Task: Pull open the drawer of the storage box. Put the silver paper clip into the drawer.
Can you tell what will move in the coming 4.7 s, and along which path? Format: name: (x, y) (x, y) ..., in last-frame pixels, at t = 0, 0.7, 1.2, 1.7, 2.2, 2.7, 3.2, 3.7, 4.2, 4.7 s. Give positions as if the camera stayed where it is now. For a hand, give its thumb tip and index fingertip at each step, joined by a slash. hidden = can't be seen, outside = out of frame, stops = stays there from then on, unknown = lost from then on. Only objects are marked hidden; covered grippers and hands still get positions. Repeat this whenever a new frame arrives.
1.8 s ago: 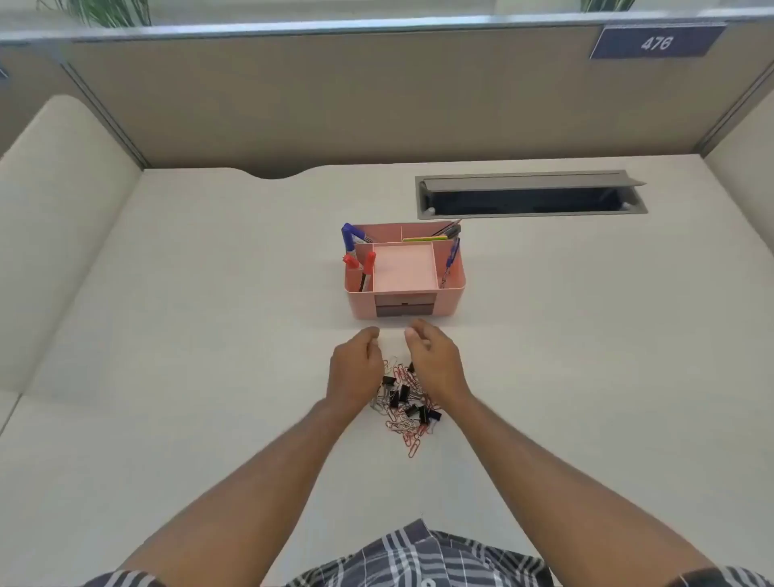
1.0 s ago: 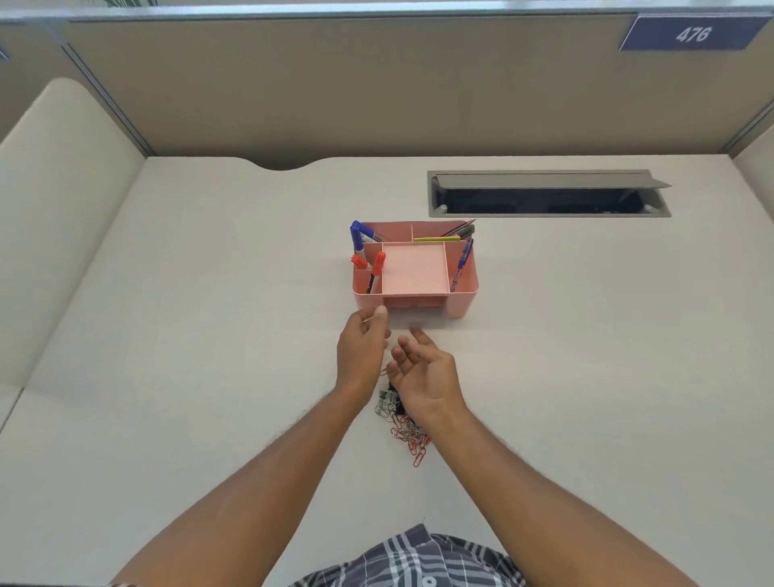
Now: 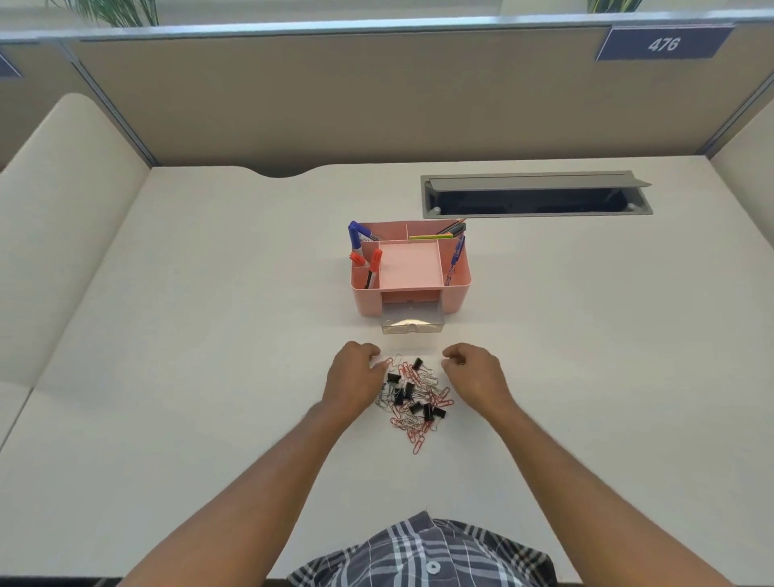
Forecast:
black binder clip: (417, 363) (417, 363) (425, 354) (441, 357) stops
silver paper clip: hidden hidden hidden hidden hidden (415, 346) (415, 346) (415, 346) (411, 357) (414, 296)
red paper clip: (386, 362) (388, 362) (389, 362) (387, 361) (391, 343) (396, 324) (401, 303) hidden hidden hidden
left hand: (382, 360)/(376, 350) (383, 363)/(386, 369) (381, 361)/(388, 362) (376, 360)/(383, 357) (383, 364)/(388, 350) (388, 364)/(393, 371) (393, 305)/(401, 304) (391, 365)/(395, 359) stops
right hand: (448, 361)/(444, 353) (424, 374)/(425, 376) (437, 361)/(430, 363) (460, 359)/(450, 357) (424, 368)/(413, 364) (428, 365)/(419, 366) (429, 297)/(424, 300) (425, 351)/(419, 344) (421, 357)/(422, 360) (422, 293)/(420, 298)

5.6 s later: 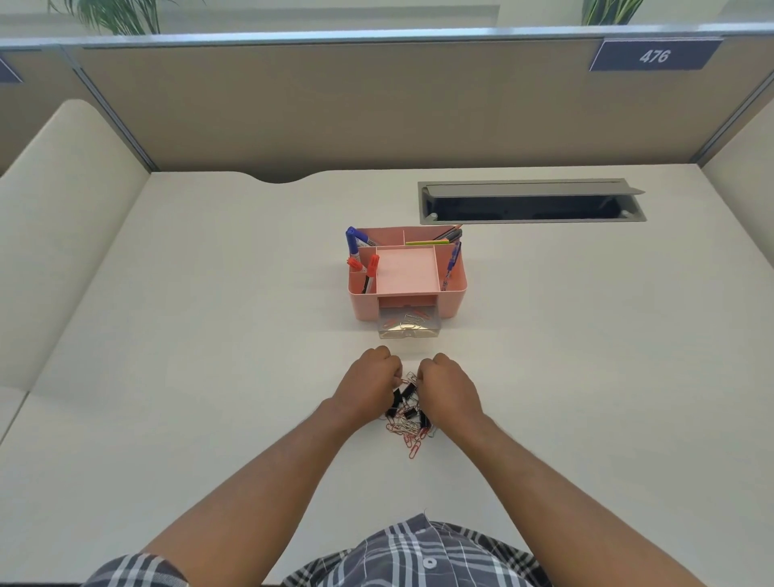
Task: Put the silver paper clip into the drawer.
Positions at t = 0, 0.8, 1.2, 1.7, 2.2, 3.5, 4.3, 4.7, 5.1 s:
left hand: (391, 376)/(395, 378) (389, 316)/(394, 318) (376, 335)/(381, 336) (386, 376)/(378, 378) (379, 381)/(378, 390) (401, 368)/(407, 365) (407, 376)/(405, 375) (395, 373)/(398, 377) (386, 331)/(392, 329)
right hand: (429, 381)/(425, 380) (425, 306)/(420, 311) (438, 317)/(428, 320) (440, 382)/(432, 377) (439, 385)/(432, 384) (452, 372)/(445, 377) (441, 389)/(433, 388) (441, 388)/(431, 386) (436, 317)/(426, 316)

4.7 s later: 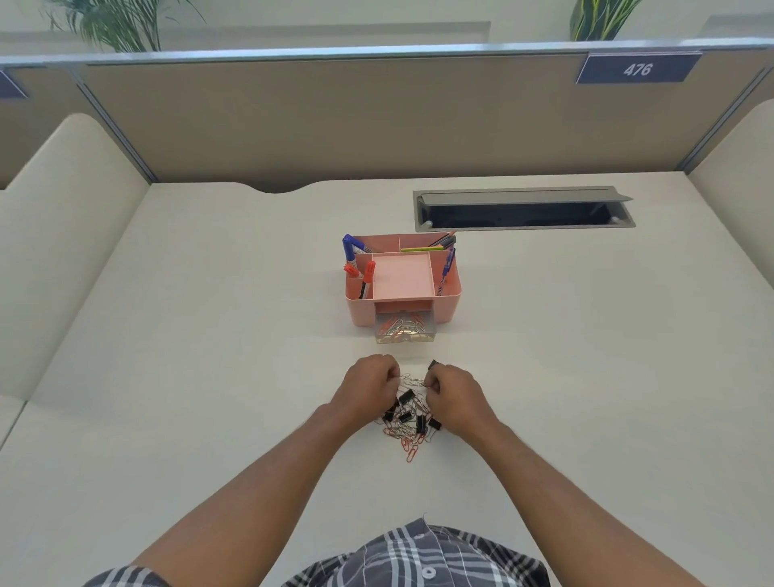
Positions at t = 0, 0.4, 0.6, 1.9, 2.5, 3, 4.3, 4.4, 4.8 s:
left hand: (391, 378)/(395, 381) (382, 335)/(388, 334) (385, 320)/(392, 318) (396, 374)/(398, 384) (386, 315)/(396, 315) (398, 380)/(401, 381) (377, 370)/(384, 359) (383, 407)/(386, 381) (388, 400)/(390, 391)
right hand: (437, 392)/(428, 390) (431, 321)/(421, 320) (419, 312)/(412, 314) (436, 383)/(433, 391) (421, 312)/(414, 318) (430, 386)/(418, 379) (417, 369)/(410, 358) (407, 411)/(405, 380) (419, 397)/(411, 390)

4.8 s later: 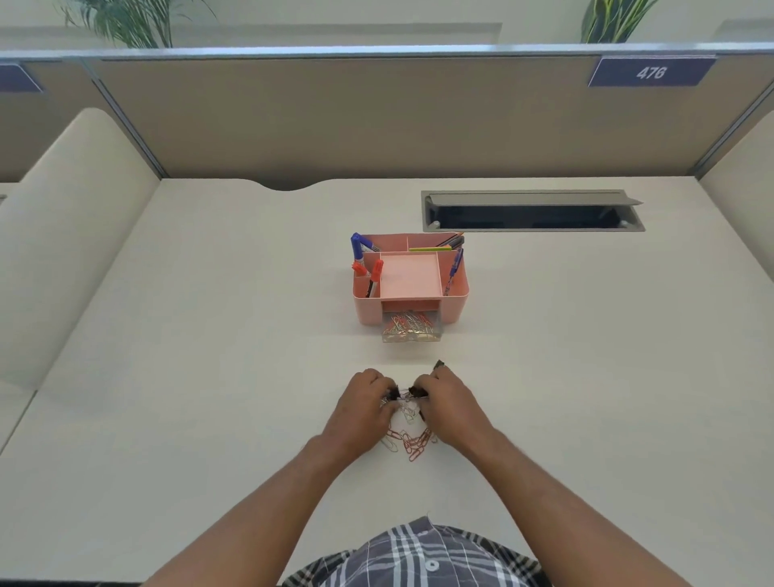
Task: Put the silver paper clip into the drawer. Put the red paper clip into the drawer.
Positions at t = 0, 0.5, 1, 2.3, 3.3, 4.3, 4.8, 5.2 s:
black binder clip: (416, 392) (407, 375) stops
left hand: (393, 399)/(395, 390) (374, 380)/(384, 373) (379, 391)/(385, 374) (393, 380)/(394, 369) (364, 368)/(366, 364) (365, 397)/(370, 383) (356, 386)/(362, 375) (383, 407)/(375, 406)
right hand: (425, 397)/(417, 390) (444, 381)/(430, 371) (409, 394)/(410, 391) (409, 375)/(412, 369) (443, 362)/(440, 357) (407, 395)/(405, 393) (412, 398)/(410, 396) (424, 383)/(418, 383)

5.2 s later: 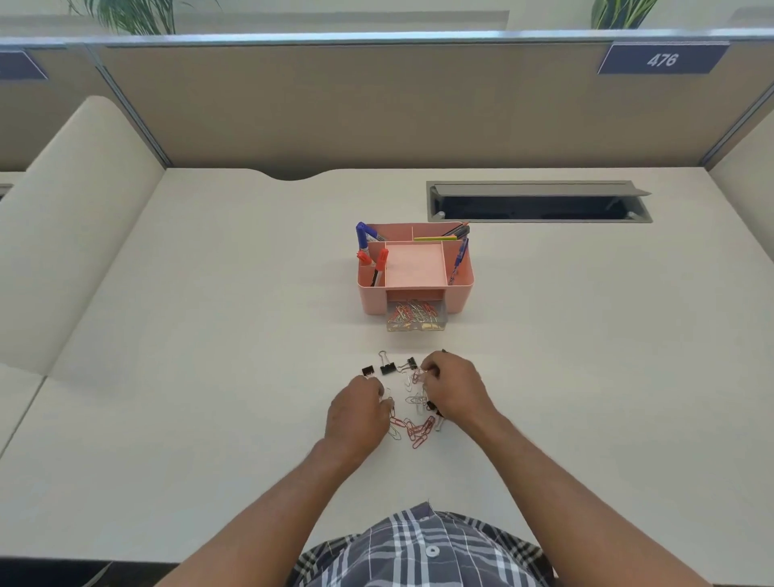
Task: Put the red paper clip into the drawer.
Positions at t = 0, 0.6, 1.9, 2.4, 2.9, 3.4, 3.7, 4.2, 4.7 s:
left hand: (388, 395)/(379, 394) (383, 398)/(381, 407) (416, 393)/(420, 372) (406, 384)/(403, 387) (389, 381)/(394, 389) (393, 379)/(396, 381) (398, 365)/(403, 366) (399, 345)/(403, 340) (386, 323)/(395, 319)
right hand: (428, 372)/(422, 372) (417, 385)/(416, 385) (439, 386)/(432, 384) (438, 389)/(431, 388) (434, 382)/(437, 392) (408, 381)/(406, 390) (418, 356)/(416, 362) (423, 333)/(419, 343) (440, 306)/(433, 316)

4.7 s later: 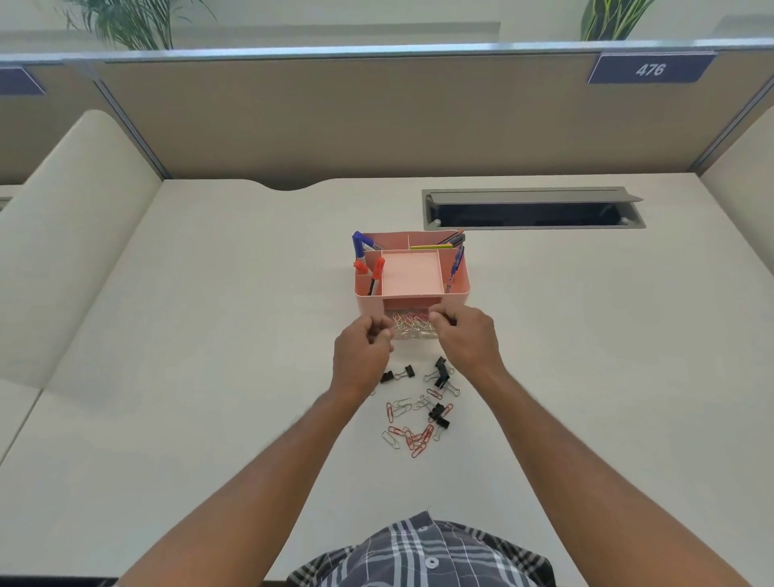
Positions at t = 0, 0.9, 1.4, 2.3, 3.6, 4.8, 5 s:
left hand: (383, 332)/(392, 328) (382, 408)/(390, 407) (379, 404)/(385, 404) (380, 403)/(377, 408) (425, 398)/(433, 383) (412, 400)/(410, 404) (407, 402)/(407, 406)
right hand: (437, 314)/(429, 325) (425, 401)/(423, 400) (436, 366)/(433, 366) (424, 407)/(413, 401) (442, 404)/(447, 401) (447, 405)/(452, 404) (444, 401)/(447, 408)

